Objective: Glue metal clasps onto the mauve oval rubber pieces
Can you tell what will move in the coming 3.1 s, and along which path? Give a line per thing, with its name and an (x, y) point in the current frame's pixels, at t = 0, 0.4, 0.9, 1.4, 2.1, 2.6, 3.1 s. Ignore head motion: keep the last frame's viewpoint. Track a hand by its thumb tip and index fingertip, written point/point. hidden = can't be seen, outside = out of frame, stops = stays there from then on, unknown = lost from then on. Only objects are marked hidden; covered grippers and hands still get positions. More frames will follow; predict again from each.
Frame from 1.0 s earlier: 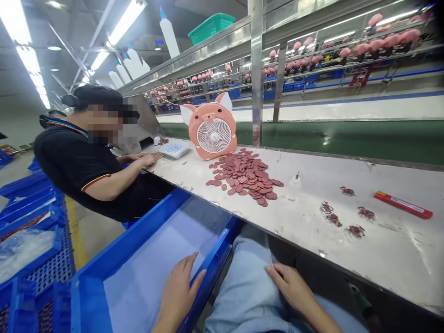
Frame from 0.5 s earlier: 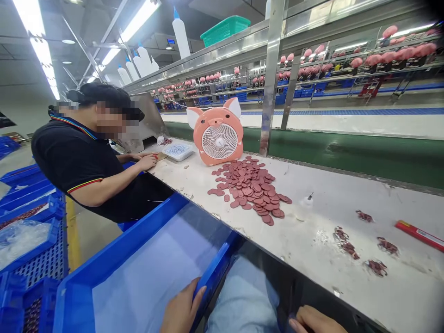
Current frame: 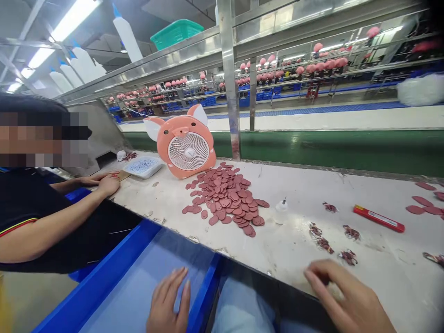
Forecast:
translucent glue bottle with needle tip: (282, 210) (282, 209) (299, 238) (326, 265) (317, 281) (316, 294) (351, 277)
mauve oval rubber piece: hidden hidden hidden hidden (286, 294) (261, 281) (271, 268)
left hand: (187, 285)/(190, 271) (218, 218)/(217, 217) (251, 227)/(253, 215) (242, 227)/(243, 220) (285, 309)/(281, 278) (257, 281)/(264, 271) (266, 266)/(271, 261)
right hand: (307, 278)/(308, 279) (275, 212)/(281, 204) (286, 241)/(287, 235) (306, 270)/(305, 256) (291, 291)/(294, 282) (311, 305)/(309, 274) (365, 304)/(348, 274)

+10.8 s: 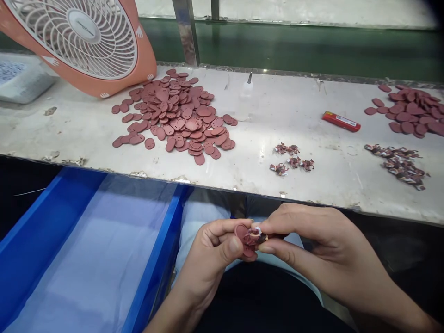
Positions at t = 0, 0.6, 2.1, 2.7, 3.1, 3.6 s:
mauve oval rubber piece: (244, 240) (244, 240) (251, 253) (246, 239) (237, 238) (222, 237)
small metal clasp: (255, 235) (256, 243) (268, 276) (257, 251) (247, 248) (230, 238)
left hand: (245, 236)/(254, 229) (244, 237)/(250, 227) (255, 265)/(260, 242) (247, 241)/(251, 229) (236, 239)/(245, 229) (214, 231)/(235, 226)
right hand: (262, 241)/(254, 241) (265, 247)/(253, 243) (277, 279)/(257, 273) (265, 251)/(252, 252) (257, 251)/(244, 254) (247, 249)/(229, 232)

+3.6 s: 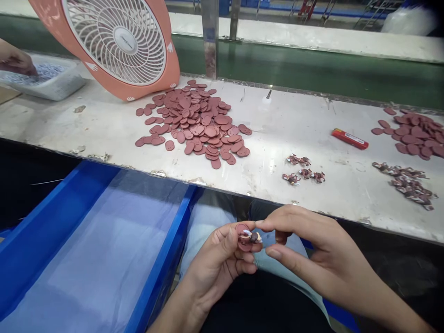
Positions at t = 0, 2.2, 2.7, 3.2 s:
left hand: (237, 229)/(253, 228) (129, 167)/(127, 167) unknown

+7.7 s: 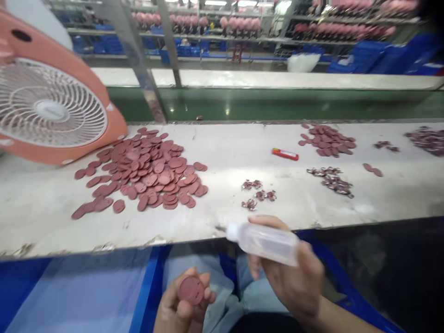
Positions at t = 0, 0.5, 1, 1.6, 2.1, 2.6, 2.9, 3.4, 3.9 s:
translucent glue bottle with needle tip: (267, 243) (219, 196) stops
mauve oval rubber piece: (204, 295) (205, 287) (206, 281) (215, 306) (214, 302) (213, 302) (212, 306) (205, 326) outside
small metal clasp: (249, 204) (250, 218) (252, 233) (229, 292) (224, 297) (223, 305) (223, 315) outside outside
right hand: (278, 244)/(245, 219) (218, 206)/(225, 179) (259, 242)/(248, 234) (232, 297)/(226, 296) (230, 296)/(217, 295) (232, 303)/(218, 307) (234, 308)/(218, 314) (233, 332)/outside unknown

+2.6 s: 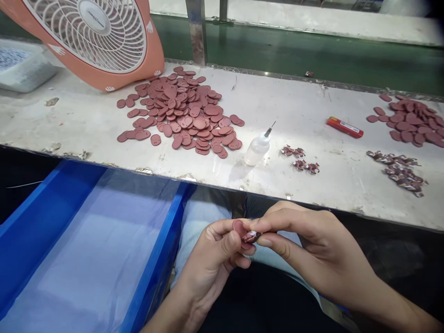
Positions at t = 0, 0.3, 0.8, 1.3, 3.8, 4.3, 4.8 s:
translucent glue bottle with needle tip: (257, 149) (257, 149) (257, 149) (257, 149) (257, 149) (257, 149) (259, 167)
mauve oval rubber piece: (241, 232) (240, 235) (238, 244) (239, 250) hidden hidden hidden
small metal clasp: (250, 237) (251, 244) (252, 261) (260, 277) hidden hidden hidden
left hand: (242, 228)/(251, 234) (240, 230)/(248, 232) (243, 251)/(249, 246) (249, 265)/(250, 245) unknown
right hand: (260, 238)/(250, 235) (263, 242)/(252, 239) (262, 258)/(249, 258) unknown

